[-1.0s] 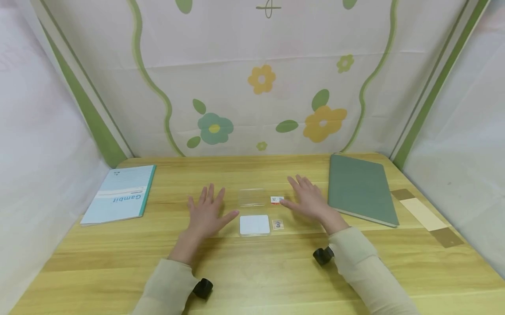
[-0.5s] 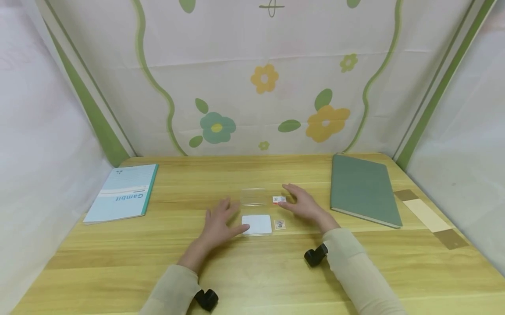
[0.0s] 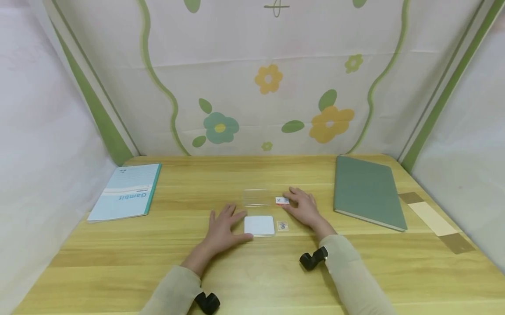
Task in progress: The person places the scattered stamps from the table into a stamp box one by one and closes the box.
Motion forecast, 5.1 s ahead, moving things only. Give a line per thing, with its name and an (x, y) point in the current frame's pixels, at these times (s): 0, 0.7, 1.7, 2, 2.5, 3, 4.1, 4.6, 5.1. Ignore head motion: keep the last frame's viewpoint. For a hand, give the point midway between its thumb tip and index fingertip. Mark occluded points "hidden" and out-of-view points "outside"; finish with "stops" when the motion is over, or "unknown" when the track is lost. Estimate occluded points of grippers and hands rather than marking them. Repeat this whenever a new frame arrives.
white and red stamp: (282, 201) (282, 202) (283, 203) (282, 201) (277, 199) (255, 217) (251, 225) stops
right hand: (283, 201) (284, 203) (285, 203) (286, 201) (279, 198) (258, 216) (253, 223) (254, 222) (271, 212)

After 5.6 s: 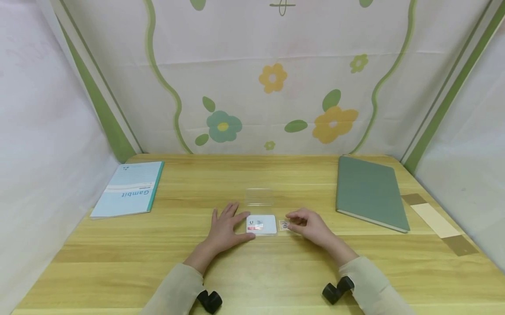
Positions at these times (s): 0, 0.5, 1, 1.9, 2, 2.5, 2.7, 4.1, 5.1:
small beige stamp: (285, 225) (284, 225) (285, 225) (285, 225) (285, 225) (284, 223) (284, 223) (270, 222) (270, 224)
right hand: (287, 224) (286, 226) (286, 228) (286, 227) (286, 226) (284, 223) (284, 224) (268, 222) (271, 220)

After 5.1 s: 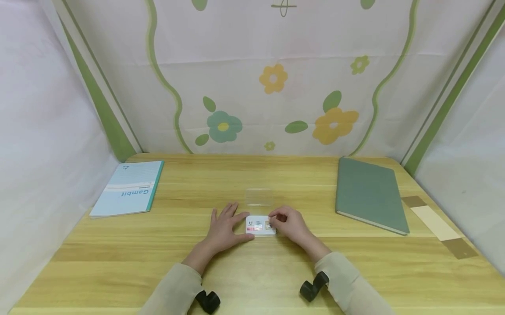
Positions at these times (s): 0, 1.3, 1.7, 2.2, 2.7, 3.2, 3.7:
clear plastic box lid: (259, 197) (259, 197) (259, 197) (259, 194) (260, 207) (261, 222) hidden
left hand: (251, 226) (248, 198) (248, 198) (247, 197) (248, 209) (249, 223) unknown
right hand: (270, 221) (269, 198) (269, 197) (269, 195) (272, 208) (273, 223) unknown

